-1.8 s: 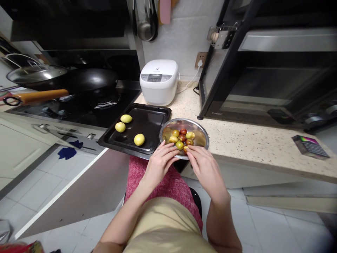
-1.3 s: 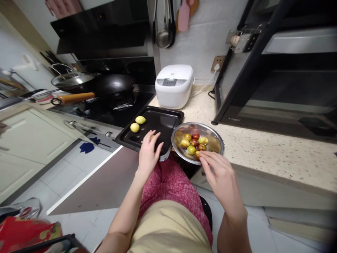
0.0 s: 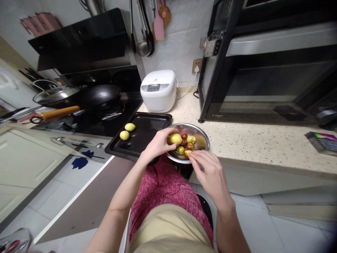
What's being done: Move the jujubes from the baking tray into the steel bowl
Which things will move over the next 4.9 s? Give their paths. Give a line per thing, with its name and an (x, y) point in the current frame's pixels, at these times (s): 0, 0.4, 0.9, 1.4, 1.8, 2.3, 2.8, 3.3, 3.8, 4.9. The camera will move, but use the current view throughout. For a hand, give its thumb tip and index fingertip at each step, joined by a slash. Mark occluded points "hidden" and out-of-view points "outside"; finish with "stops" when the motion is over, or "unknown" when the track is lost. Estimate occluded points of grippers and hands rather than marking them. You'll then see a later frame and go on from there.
large yellow oval fruit: (130, 127) (130, 127) (130, 127) (138, 129) (147, 132) (160, 135) (184, 152) (189, 137) (187, 136) (180, 131)
left hand: (177, 145)/(181, 134) (178, 142)/(181, 132) (176, 142)/(180, 130) (137, 132)/(137, 123) (134, 128)/(138, 127) (163, 139)/(165, 128) (185, 160)/(187, 144) (180, 162)/(181, 151) (180, 163)/(181, 152) (175, 142)/(176, 131)
right hand: (192, 159)/(187, 156) (190, 158)/(185, 156) (189, 158)/(185, 156) (189, 159)/(185, 157) (189, 159)/(185, 157) (186, 155)/(184, 144) (184, 156)/(185, 145) (188, 138)/(189, 131) (187, 138)/(188, 129) (183, 136)/(177, 128)

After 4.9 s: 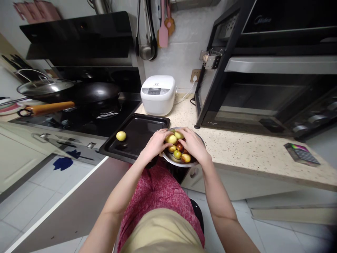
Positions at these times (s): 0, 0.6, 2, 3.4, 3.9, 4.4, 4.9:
large yellow oval fruit: (179, 135) (181, 135) (188, 142) stops
large yellow oval fruit: (121, 136) (121, 136) (121, 135) (180, 149) stops
left hand: (172, 145)/(174, 135) (177, 144)/(178, 136) (133, 139)/(131, 129) (184, 154)/(182, 144) (184, 156)/(182, 147) (179, 155)/(177, 147) (162, 159)/(167, 158)
right hand: (181, 140)/(175, 132) (182, 141)/(177, 133) (191, 152)/(192, 142) (191, 160)/(188, 155) (191, 159)/(188, 155) (193, 160)/(188, 156) (197, 165)/(193, 162)

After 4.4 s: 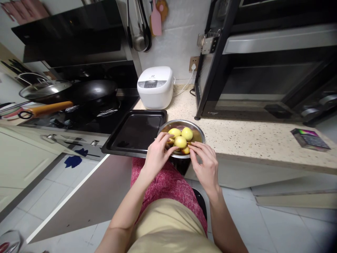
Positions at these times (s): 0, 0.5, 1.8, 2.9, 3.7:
steel bowl: (182, 138) (182, 138) (161, 122) (150, 121) (159, 115)
large yellow oval fruit: (174, 133) (174, 133) (141, 123) (82, 147) (82, 147)
large yellow oval fruit: (187, 134) (187, 134) (159, 118) (129, 134) (117, 129)
large yellow oval fruit: (180, 142) (180, 142) (154, 133) (125, 152) (125, 152)
yellow jujube: (169, 141) (169, 141) (156, 129) hidden hidden
red and yellow jujube: (185, 150) (185, 150) (173, 130) hidden hidden
red jujube: hidden hidden hidden (140, 126) (129, 130)
left hand: (177, 147)/(176, 139) (160, 152)/(165, 150) (145, 154)/(138, 132) (146, 155)/(142, 135) (146, 155)/(142, 135)
right hand: (192, 151)/(187, 148) (196, 155)/(192, 152) (177, 122)/(175, 124) (160, 108)/(163, 111) (174, 104)/(175, 106)

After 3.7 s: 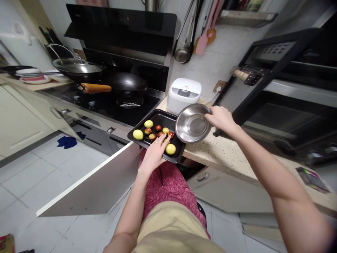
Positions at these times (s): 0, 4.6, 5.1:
steel bowl: (193, 123) (205, 146) (205, 146)
left hand: (167, 156)/(171, 136) (161, 146)/(162, 139) (169, 143)/(168, 136)

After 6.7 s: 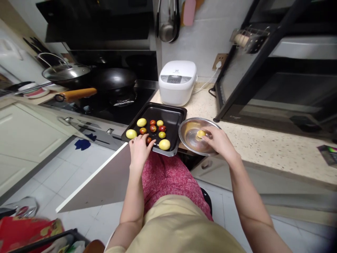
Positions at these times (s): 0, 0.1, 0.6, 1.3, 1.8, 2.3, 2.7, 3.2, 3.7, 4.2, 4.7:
red and yellow jujube: (149, 141) (148, 140) (158, 135) (194, 149) (195, 134) stops
green jujube: (162, 135) (162, 135) (162, 135) (162, 135) (162, 135) (162, 135) (162, 134) (161, 134) (174, 138) (193, 149) (208, 140)
left hand: (153, 140)/(149, 135) (153, 140)/(148, 135) (162, 137)/(161, 131) (189, 153)/(193, 139) (185, 149)/(190, 137) (178, 147)/(183, 138) (160, 137)/(165, 132) (159, 138)/(168, 134) (175, 142)/(180, 134) (196, 155)/(193, 146) (195, 156)/(201, 149)
right hand: (202, 135)/(199, 130) (203, 134)/(201, 128) (200, 151)/(192, 147) (192, 154)/(192, 144) (194, 138)/(191, 132) (193, 137)/(190, 133) (200, 140)/(199, 135) (204, 150)/(202, 147) (200, 152)/(196, 147) (198, 156)/(198, 145) (208, 143)/(206, 136)

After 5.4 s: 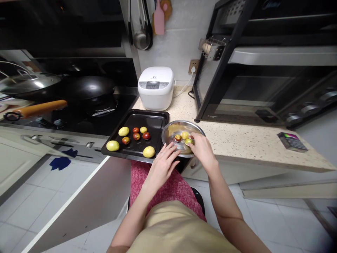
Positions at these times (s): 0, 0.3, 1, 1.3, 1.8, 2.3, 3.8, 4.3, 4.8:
dark red jujube: (146, 136) (146, 136) (146, 135) (148, 135) (176, 138) (177, 138) (181, 141) stops
brown and green mottled jujube: (125, 141) (125, 141) (125, 141) (125, 141) (125, 141) (125, 141) (126, 139) (132, 141) (148, 139)
left hand: (178, 161)/(183, 152) (178, 161)/(182, 150) (146, 138)/(151, 135) (148, 138)/(152, 134) (176, 142)/(179, 135) (175, 143)/(177, 135) (129, 144)/(131, 137) (133, 143)/(132, 138) (151, 143)/(149, 137)
right hand: (190, 142)/(188, 139) (191, 142)/(188, 140) (188, 158)/(182, 154) (190, 159)/(184, 155) (192, 159)/(186, 155) (193, 158)/(188, 154) (191, 159)/(186, 151) stops

